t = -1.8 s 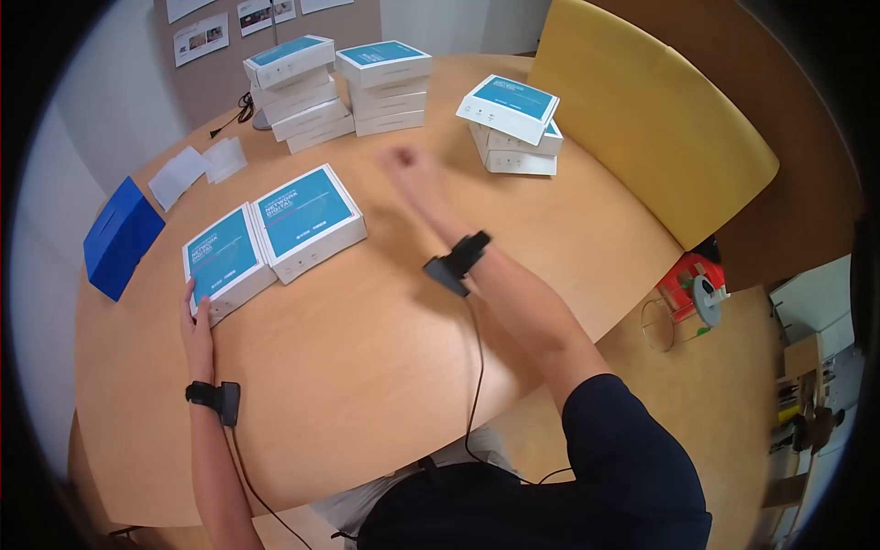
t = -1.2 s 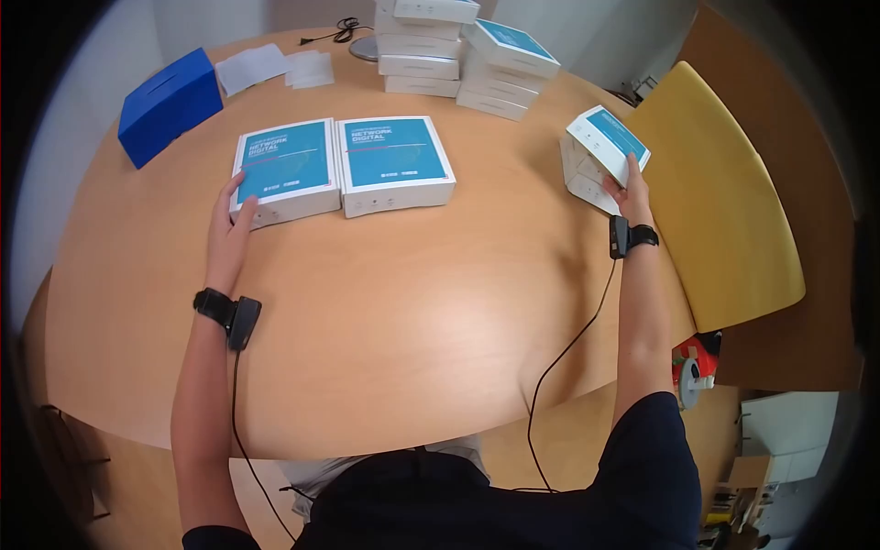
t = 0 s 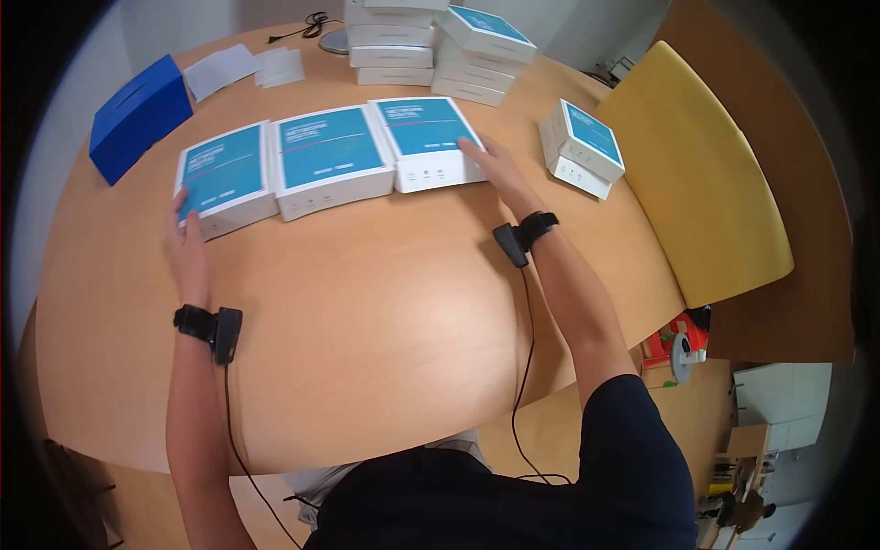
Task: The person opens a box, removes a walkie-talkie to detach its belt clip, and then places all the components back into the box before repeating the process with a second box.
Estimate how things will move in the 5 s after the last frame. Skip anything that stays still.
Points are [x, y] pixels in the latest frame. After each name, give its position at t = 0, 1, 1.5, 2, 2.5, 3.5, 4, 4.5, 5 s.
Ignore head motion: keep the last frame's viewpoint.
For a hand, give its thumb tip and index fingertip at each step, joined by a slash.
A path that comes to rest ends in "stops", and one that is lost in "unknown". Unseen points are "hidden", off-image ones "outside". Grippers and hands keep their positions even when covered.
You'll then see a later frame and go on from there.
white and teal box: [227, 179] [220, 182] [224, 178] [229, 181] [185, 186] [184, 185] [184, 180] [184, 182] [189, 205]
white and teal box: [426, 137] [429, 136] [429, 136] [429, 136] [429, 136] [429, 136] [429, 136] [429, 136] [446, 146]
white and teal box: [584, 139] [581, 140] [579, 144] [361, 123] [243, 179] [248, 178] [249, 176] stops
white and teal box: [579, 173] [579, 173] [579, 173] [579, 173] [579, 173] [537, 166] [530, 163] [424, 102] [369, 127]
left hand: [199, 208]/[191, 189] [196, 206]/[181, 198] [198, 206]/[179, 199] [178, 205]/[174, 199] [175, 204]/[179, 183] [184, 205]/[178, 181] [185, 204]/[179, 181] [188, 207]/[181, 183] [213, 223]/[182, 184]
right hand: [460, 140]/[460, 138] [610, 151]/[609, 166] [608, 160]/[602, 172] [439, 105]/[421, 121] [435, 103]/[448, 107] [571, 177]/[568, 189] [568, 169]/[567, 169] [485, 102]/[473, 108] [456, 117]/[455, 122]

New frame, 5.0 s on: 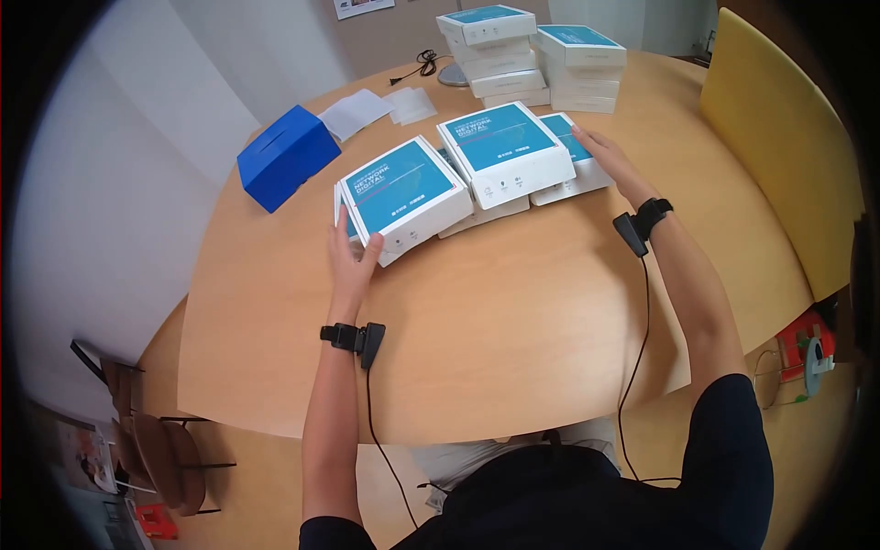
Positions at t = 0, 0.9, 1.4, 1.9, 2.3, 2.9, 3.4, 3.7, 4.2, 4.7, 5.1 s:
white and teal box: [349, 224] [389, 224] [417, 208] stops
white and teal box: [478, 206] [470, 209] [474, 164] stops
white and teal box: [575, 158] [562, 161] [587, 164] [591, 163] [592, 161] [589, 161] [589, 163] [585, 171] [580, 176] [589, 179] [587, 179]
white and teal box: [404, 194] [391, 175] [393, 178] [389, 162] stops
white and teal box: [503, 148] [497, 150] [487, 152] [490, 147] [477, 148] [456, 141] [455, 126] stops
left hand: [377, 233]/[344, 204] [387, 215]/[346, 193] [462, 209]/[440, 171] [544, 212]/[545, 161] [544, 198]/[566, 175] [530, 188]/[543, 161] [569, 216]/[560, 169] [553, 221]/[553, 179] [563, 229]/[557, 184] [566, 186]/[566, 172] [568, 155]/[538, 132]
right hand: [574, 129]/[576, 135] [551, 155]/[573, 128] [524, 172]/[528, 137] [585, 157]/[586, 136] [603, 179]/[603, 151] [600, 180]/[601, 151] [605, 189]/[599, 157] [610, 191]/[600, 168] [615, 182]/[601, 170] [635, 161]/[613, 155] [611, 159]/[601, 137]

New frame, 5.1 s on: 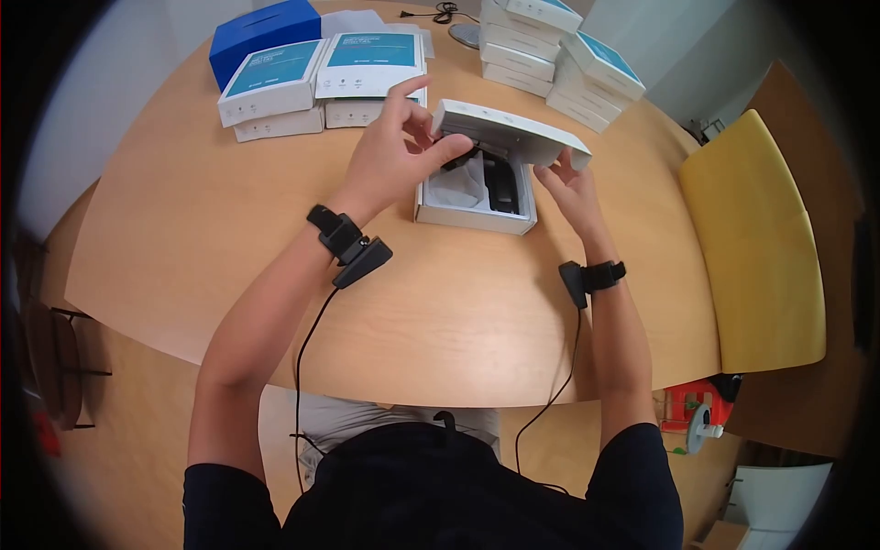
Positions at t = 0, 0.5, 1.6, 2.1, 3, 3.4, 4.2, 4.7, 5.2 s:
white and teal box: [481, 179] [487, 187] [490, 180] [489, 181] [491, 184] [488, 182] [487, 183] [487, 182] [504, 183]
black walkie-talkie: [502, 186] [502, 186] [502, 186] [556, 201] [579, 205] [575, 221] [568, 214] [577, 196] [582, 196]
black back cover with belt clip: [505, 188] [505, 188] [505, 188] [539, 201] [558, 197] [553, 215] [545, 208] [554, 189] [552, 186]
left hand: [459, 135]/[438, 93] [442, 195]/[434, 164] [442, 182]/[443, 155] [443, 188]/[436, 156] [450, 190]/[440, 156] [450, 194]/[436, 154] [449, 196]/[438, 155] [448, 194]/[437, 155] [481, 136]/[481, 132]
right hand: [538, 168]/[539, 136] [567, 115]/[562, 104] [558, 142]/[554, 146] [504, 184]/[521, 172] [541, 152]/[538, 140] [502, 197]/[507, 174] [509, 185]/[511, 172] [529, 144]/[522, 162] [525, 106]/[507, 158]

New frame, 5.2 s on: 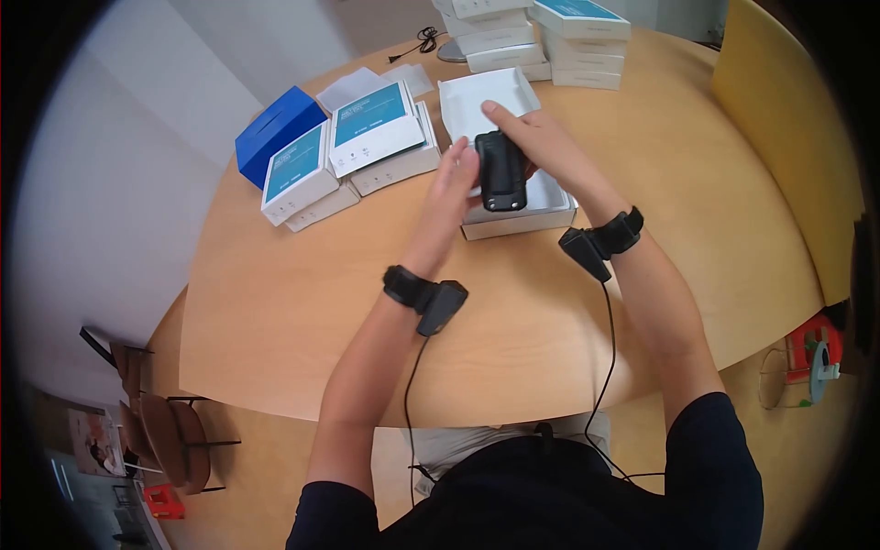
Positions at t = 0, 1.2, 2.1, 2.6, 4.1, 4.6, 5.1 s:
black walkie-talkie: [500, 170] [409, 149] [410, 151] [409, 153] [379, 140] [403, 136] [434, 134]
black back cover with belt clip: [500, 172] [412, 156] [413, 156] [412, 158] [491, 133] [478, 123] [554, 84]
left hand: [463, 151]/[474, 144] [352, 135]/[417, 125] [353, 135]/[410, 129] [358, 137]/[412, 135] [372, 130]/[387, 114] [376, 124]/[407, 105] [399, 117]/[438, 104]
right hand: [487, 104]/[507, 157] [444, 170]/[437, 165] [446, 179]/[435, 164] [446, 185]/[444, 189] [478, 146]/[479, 128] [462, 151]/[473, 107] [538, 95]/[544, 75]

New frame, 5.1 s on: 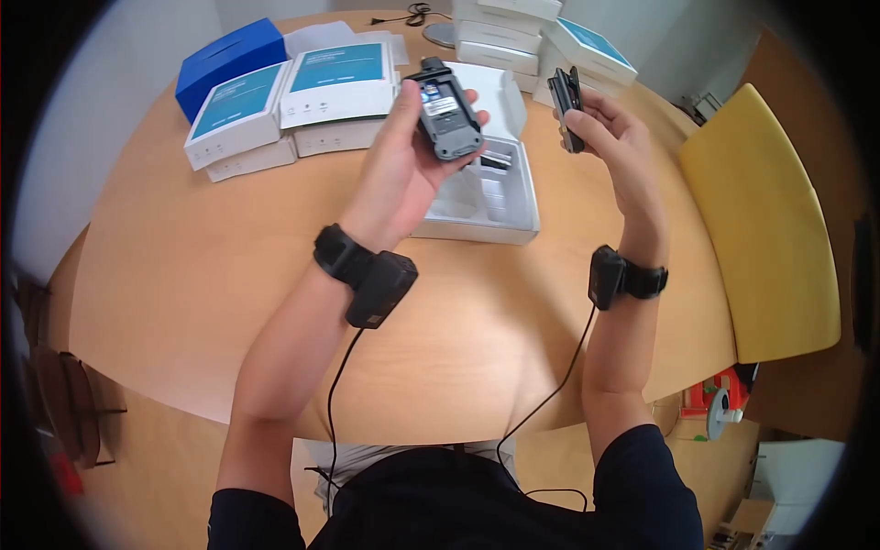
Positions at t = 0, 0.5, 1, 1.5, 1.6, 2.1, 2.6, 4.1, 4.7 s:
black walkie-talkie: [445, 113] [432, 102] [435, 102] [433, 101] [428, 99] [460, 121] [459, 121] [529, 139] [585, 192]
black back cover with belt clip: [568, 107] [468, 133] [466, 138] [461, 137] [457, 135] [475, 142] [474, 137] [485, 142] [580, 188]
left hand: [403, 78]/[445, 80] [417, 74]/[452, 71] [492, 123]/[463, 83] [482, 124]/[457, 81] [477, 119]/[455, 81] [504, 136]/[493, 102] [504, 130]/[493, 99] [467, 86]/[483, 116] [431, 189]/[426, 160]
right hand: [563, 115]/[565, 96] [458, 166]/[475, 94] [452, 163]/[484, 102] [446, 168]/[480, 102] [439, 178]/[477, 95] [452, 210]/[492, 49] [454, 200]/[485, 51] [455, 181]/[488, 77] [561, 204]/[582, 163]

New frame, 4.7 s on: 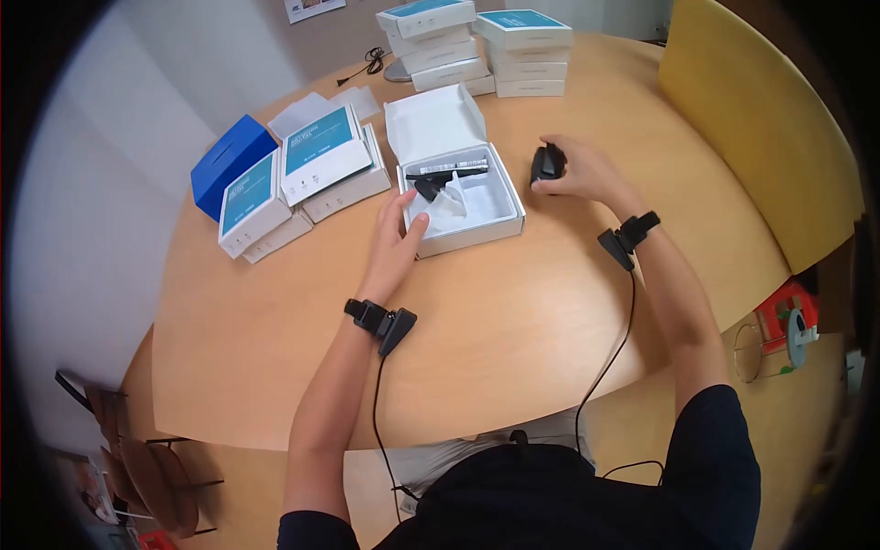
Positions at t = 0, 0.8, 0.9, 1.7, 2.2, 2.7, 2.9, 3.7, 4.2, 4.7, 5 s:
small black power adapter: [428, 188] [428, 188] [427, 188] [460, 135] [515, 155] [516, 155] [516, 155] [516, 155] [516, 155] [516, 155] hidden
small clear plastic packet: [452, 165] [452, 165] [452, 165] [452, 165] [452, 165] [452, 165] [452, 163] [478, 103] [521, 136] [515, 140] [515, 140]
right hand: [539, 184]/[548, 139] [457, 171]/[457, 164] [434, 181]/[436, 175] [465, 136]/[465, 138] [520, 151]/[527, 148] [508, 137]/[511, 129] [471, 160]/[471, 153] [492, 120]/[493, 115] [531, 138]/[536, 134] [504, 122]/[512, 123] [465, 167]/[470, 169]

